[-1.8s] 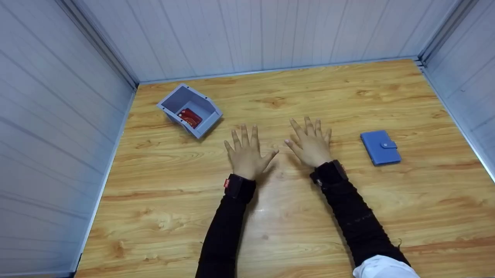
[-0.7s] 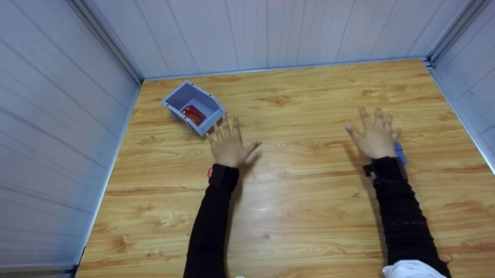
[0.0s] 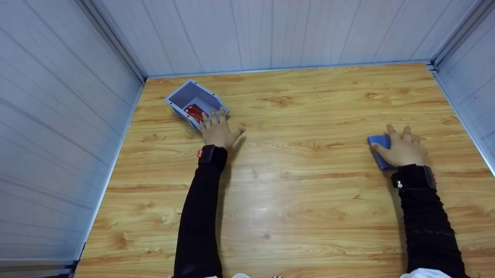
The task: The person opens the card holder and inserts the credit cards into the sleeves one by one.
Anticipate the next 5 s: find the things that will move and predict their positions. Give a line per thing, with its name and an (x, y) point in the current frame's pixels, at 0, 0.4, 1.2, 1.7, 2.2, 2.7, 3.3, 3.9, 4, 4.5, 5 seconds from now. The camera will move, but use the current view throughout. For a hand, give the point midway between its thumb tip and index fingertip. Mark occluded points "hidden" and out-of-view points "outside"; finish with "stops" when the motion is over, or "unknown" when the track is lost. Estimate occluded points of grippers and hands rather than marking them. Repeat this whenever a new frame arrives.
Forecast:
gray plastic storage bin: (196, 104) (196, 104) (198, 104) (205, 105) (212, 106) (223, 107) (232, 109) (241, 109) (243, 109) (251, 110) (258, 112)
blue card holder: (384, 152) (384, 151) (382, 150) (378, 149) (370, 147) (359, 148) (345, 151) (330, 154) (327, 156) (316, 160) (308, 164)
red VIP card: (196, 113) (196, 113) (197, 113) (202, 113) (208, 115) (219, 117) (228, 118) (237, 118) (239, 118) (247, 119) (254, 122)
left hand: (230, 117) (225, 116) (216, 115) (223, 115) (229, 119) (239, 123) (249, 126) (258, 126) (259, 126) (267, 128) (276, 129)
right hand: (377, 132) (374, 139) (371, 138) (366, 137) (358, 136) (346, 138) (335, 141) (320, 145) (317, 147) (306, 152) (300, 156)

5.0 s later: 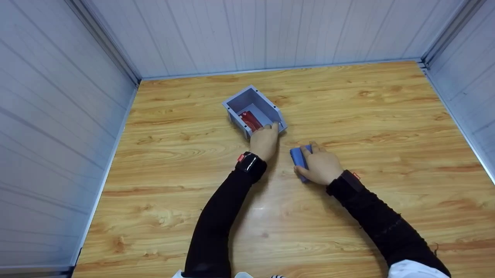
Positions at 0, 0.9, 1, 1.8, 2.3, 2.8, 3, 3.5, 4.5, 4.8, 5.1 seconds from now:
gray plastic storage bin: (254, 112) (266, 112) stops
blue card holder: (306, 162) (299, 168) stops
red VIP card: (251, 121) (262, 120) stops
left hand: (272, 128) (285, 127) (284, 127) (287, 126) (288, 146) (287, 168) (288, 170) (284, 169) stops
right hand: (297, 155) (289, 160) (287, 161) (296, 153) (306, 158) (302, 163) (302, 162) (299, 163) (295, 165) (295, 165) (299, 163)

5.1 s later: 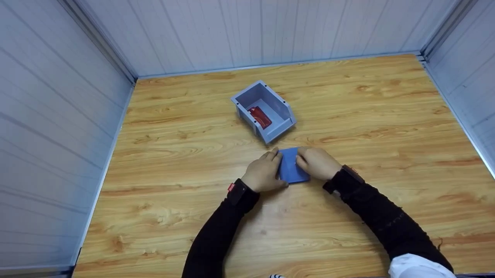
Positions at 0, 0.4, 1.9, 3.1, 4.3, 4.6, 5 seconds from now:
blue card holder: (293, 165) (292, 165) (296, 164) (290, 168) (281, 168) stops
left hand: (281, 167) (281, 167) (296, 158) (275, 164) (257, 163) (262, 165) (264, 168)
right hand: (297, 159) (309, 156) (314, 161) (312, 162) (312, 162) (312, 161) (308, 159)

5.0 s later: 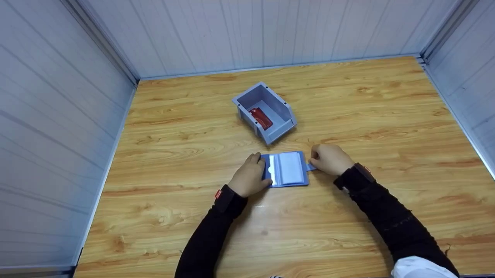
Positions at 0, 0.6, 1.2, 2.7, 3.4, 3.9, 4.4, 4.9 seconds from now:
right hand: (309, 160) (295, 136) (272, 114) (259, 117) stops

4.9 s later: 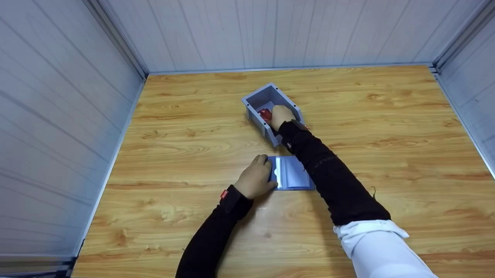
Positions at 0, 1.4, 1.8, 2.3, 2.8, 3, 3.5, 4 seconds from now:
red VIP card: (266, 116) (268, 118) (271, 114) (281, 109) (279, 123) (280, 133) (281, 155) (283, 158)
right hand: (270, 119) (272, 117) (276, 112) (285, 107) (285, 121) (285, 133) (286, 154) (288, 158)

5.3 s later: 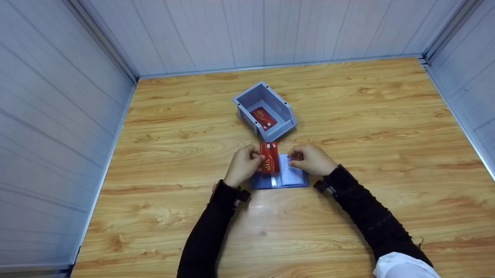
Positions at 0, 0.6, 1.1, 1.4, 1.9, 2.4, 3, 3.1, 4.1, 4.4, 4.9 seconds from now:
red VIP card: (269, 158) (267, 165) (271, 167) (274, 167) (278, 169) (284, 169) (288, 169) (289, 169) (293, 169) stops
left hand: (261, 155) (260, 159) (263, 161) (265, 161) (269, 161) (274, 161) (276, 160) (277, 160) (283, 163) (287, 167) (287, 170)
right hand: (286, 160) (290, 164) (292, 163) (292, 162) (292, 162) (292, 162) (295, 160) (295, 161) (297, 157) (299, 156) (296, 146)

